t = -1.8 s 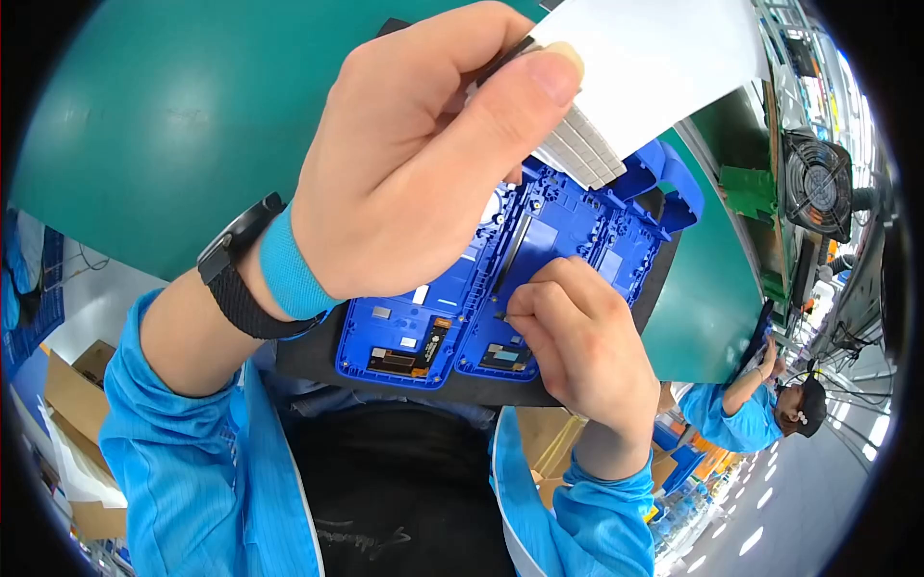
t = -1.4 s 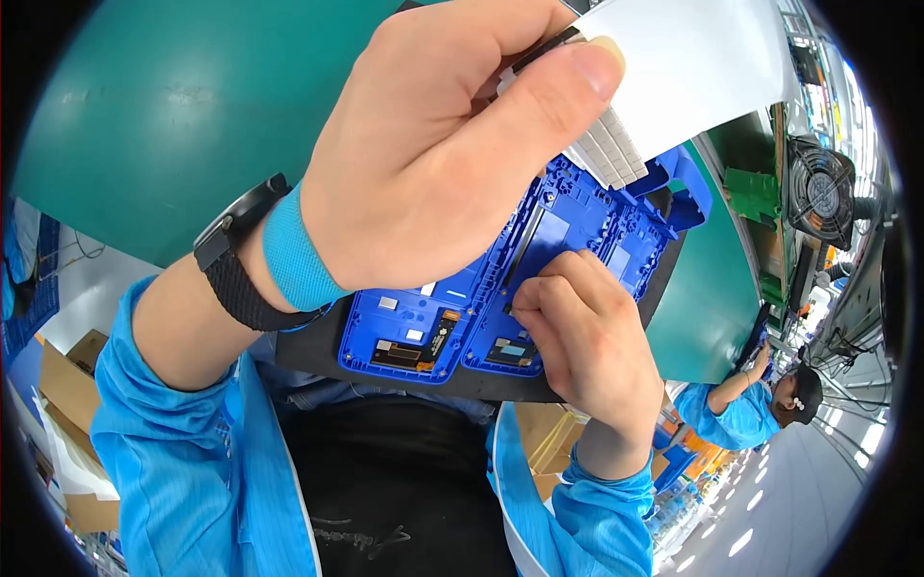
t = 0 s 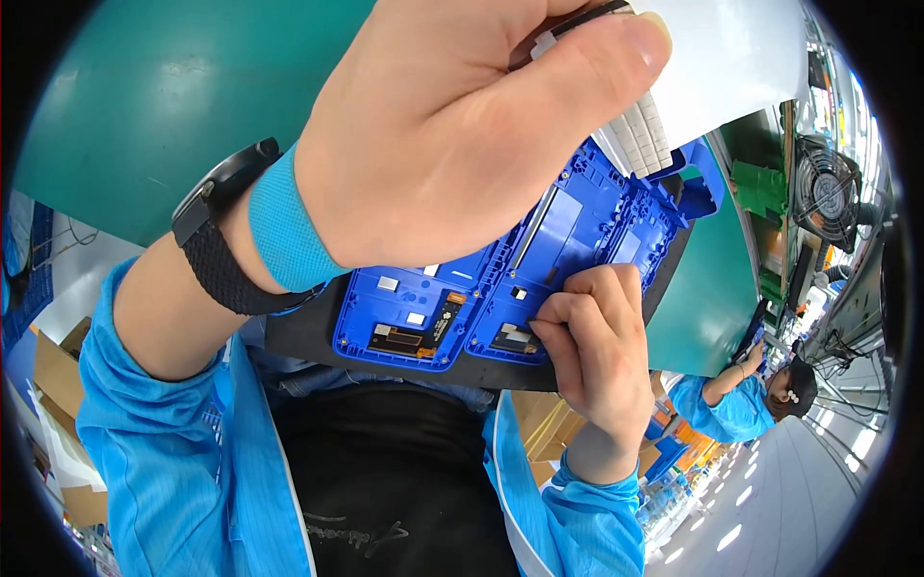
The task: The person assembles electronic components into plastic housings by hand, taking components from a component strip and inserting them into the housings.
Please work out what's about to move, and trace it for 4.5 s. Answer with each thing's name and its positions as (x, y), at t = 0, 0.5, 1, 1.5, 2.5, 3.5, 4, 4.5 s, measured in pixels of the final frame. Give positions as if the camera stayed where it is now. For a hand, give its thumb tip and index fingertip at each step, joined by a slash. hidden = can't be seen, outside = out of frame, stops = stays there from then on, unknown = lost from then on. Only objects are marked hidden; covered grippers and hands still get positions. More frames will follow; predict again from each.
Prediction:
white backing sheets with gray foam pads: hidden (704, 86) (709, 162) (696, 159) outside outside outside outside
right hand: (539, 327)/(547, 312) (542, 327)/(556, 311) (621, 270)/(654, 265) (625, 201)/(653, 196) (442, 297)/(437, 288) (440, 289)/(430, 283) (447, 289)/(442, 281) (467, 312)/(462, 306)

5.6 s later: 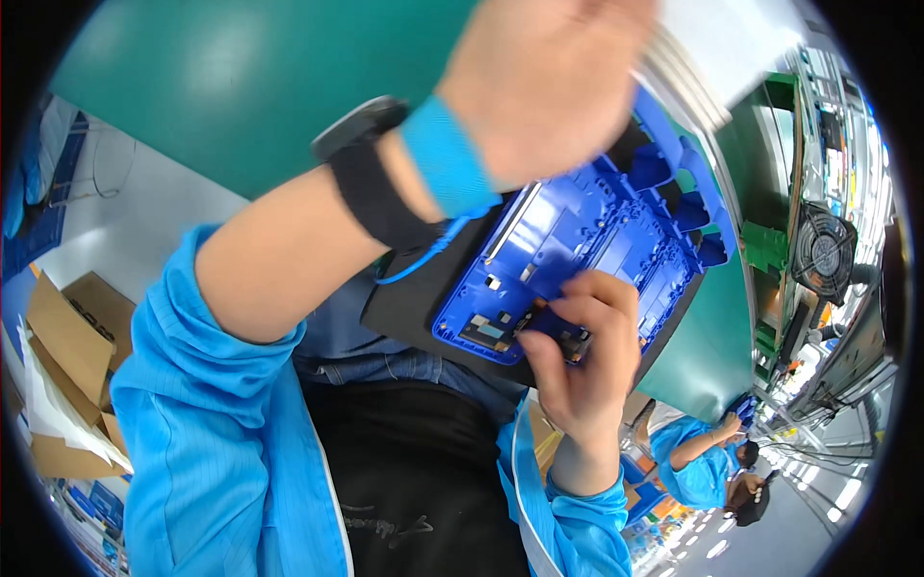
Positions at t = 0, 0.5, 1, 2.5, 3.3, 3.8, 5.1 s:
white backing sheets with gray foam pads: (719, 50) (501, 179) (509, 455) outside hidden hidden (440, 276)
left hand: outside/(635, 35) (408, 149)/(461, 162) (481, 411)/(469, 418) outside unknown
right hand: (540, 332)/(570, 312) (383, 452)/(386, 416) (480, 380)/(459, 346) (618, 329)/(642, 329) (607, 311)/(622, 315) (607, 313)/(616, 318) (645, 306)/(676, 286)

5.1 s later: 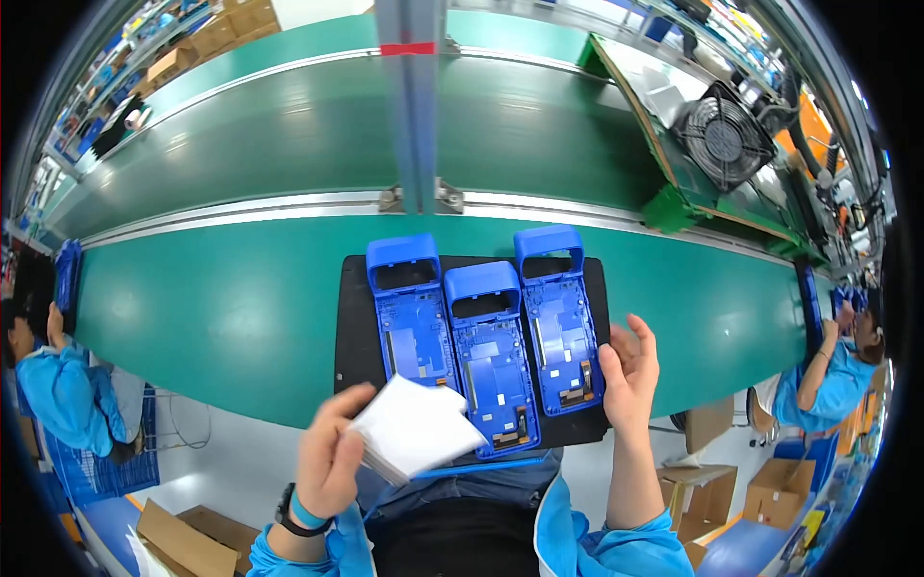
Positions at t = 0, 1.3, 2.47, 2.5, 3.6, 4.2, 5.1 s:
white backing sheets with gray foam pads: (414, 427) (440, 423) (519, 311) (520, 312) (460, 253) (461, 263) (460, 269)
left hand: (363, 439)/(369, 443) (385, 418)/(390, 431) (490, 384)/(500, 356) (489, 383)/(500, 354) (436, 304)/(432, 281) stops
right hand: (598, 354)/(619, 317) (519, 433)/(577, 370) (499, 363)/(505, 355) (499, 362)/(505, 354) (559, 376)/(556, 371) stops

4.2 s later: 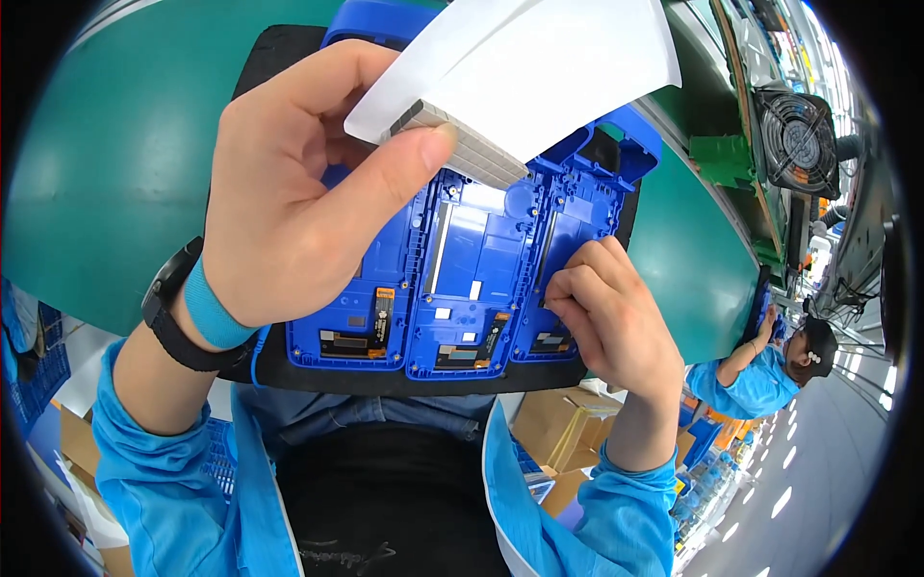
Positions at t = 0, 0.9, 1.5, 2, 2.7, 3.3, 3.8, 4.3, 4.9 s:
white backing sheets with gray foam pads: (517, 79) (512, 88) (514, 86) (514, 87) (516, 94) (534, 74) (548, 96) (519, 119) outside
left hand: (433, 155)/(441, 92) (431, 158)/(443, 100) (431, 158)/(445, 100) (429, 161)/(441, 107) (428, 160)/(441, 106) (454, 167)/(452, 127) (463, 177)/(467, 158) (471, 217)/(477, 142) (404, 87)/(387, 29)
right hand: (559, 303)/(560, 297) (553, 309)/(558, 301) (564, 310)/(570, 301) (572, 317)/(577, 310) (573, 331)/(577, 322) (574, 328)/(585, 317) (561, 231)/(574, 226) (529, 230)/(538, 231) (493, 296)/(496, 295)

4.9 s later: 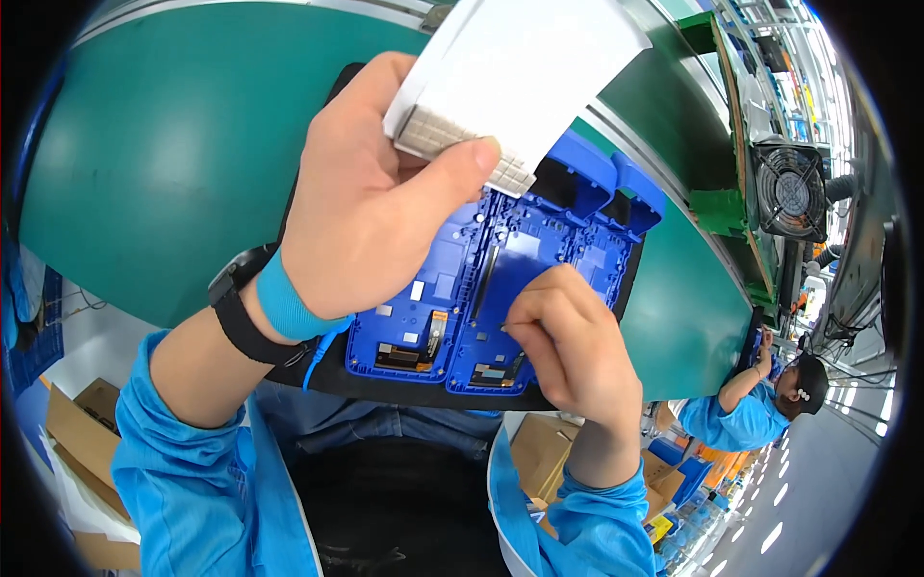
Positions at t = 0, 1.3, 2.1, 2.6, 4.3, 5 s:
white backing sheets with gray foam pads: (513, 79) (520, 116) (531, 122) (543, 119) (490, 54) (512, 64)
left hand: (490, 150)/(474, 94) (510, 160)/(501, 113) (522, 159)/(515, 121) (521, 165)/(512, 117) (504, 103)/(488, 59) (485, 105)/(475, 76)
right hand: (524, 321)/(529, 320) (510, 342)/(516, 335) (522, 356)/(525, 351) (531, 349)/(537, 343) (438, 313)/(435, 309) (422, 308)/(422, 296)

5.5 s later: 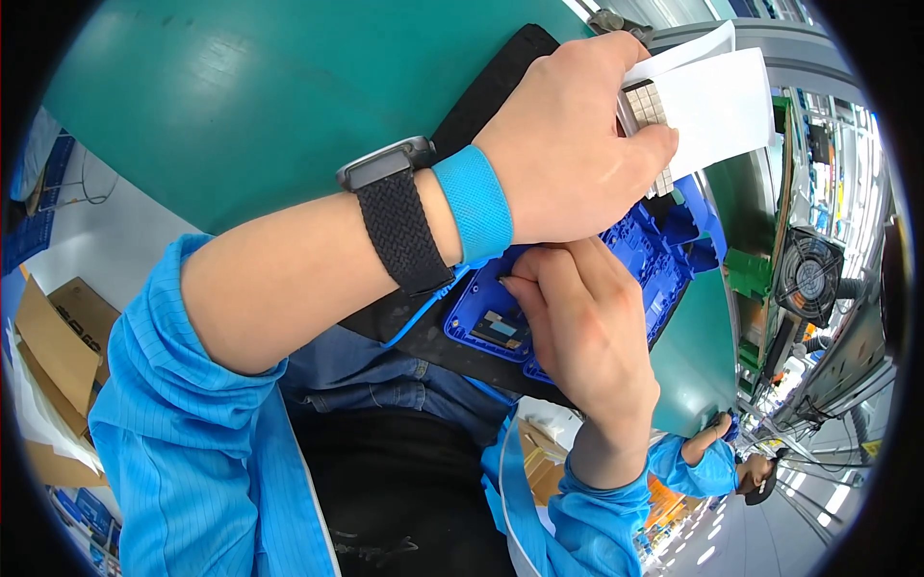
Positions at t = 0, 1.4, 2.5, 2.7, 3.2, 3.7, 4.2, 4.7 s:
white backing sheets with gray foam pads: (700, 111) (697, 70) (408, 195) hidden hidden hidden (116, 139) (384, 457)
black foam tray: (534, 238) (534, 238) (678, 377) (668, 377) (692, 387) (728, 409) (787, 481) (787, 481)
blue plastic housing: (531, 245) (531, 245) (639, 407) (640, 413) hidden hidden hidden hidden
blue plastic housing: (624, 263) (624, 263) (674, 366) (666, 371) hidden hidden hidden hidden
blue plastic housing: (670, 281) (670, 281) (707, 322) (691, 328) hidden hidden hidden hidden
black foam tray: hidden hidden hidden hidden hidden hidden (135, 61) (356, 234)
blue plastic housing: hidden hidden hidden hidden hidden hidden outside (407, 170)
blue plastic housing: hidden hidden hidden hidden hidden hidden outside (539, 243)
left hand: (668, 135)/(649, 103) (711, 88)/(697, 61) (327, 261)/(334, 187) (60, 128)/(71, 102) unknown
right hand: (517, 285)/(534, 277) (465, 393)/(511, 303) (598, 428)/(597, 411) (607, 435)/(600, 432) (661, 429)/(657, 424) (690, 424)/(696, 426) (442, 191)/(419, 155) (541, 304)/(564, 241)

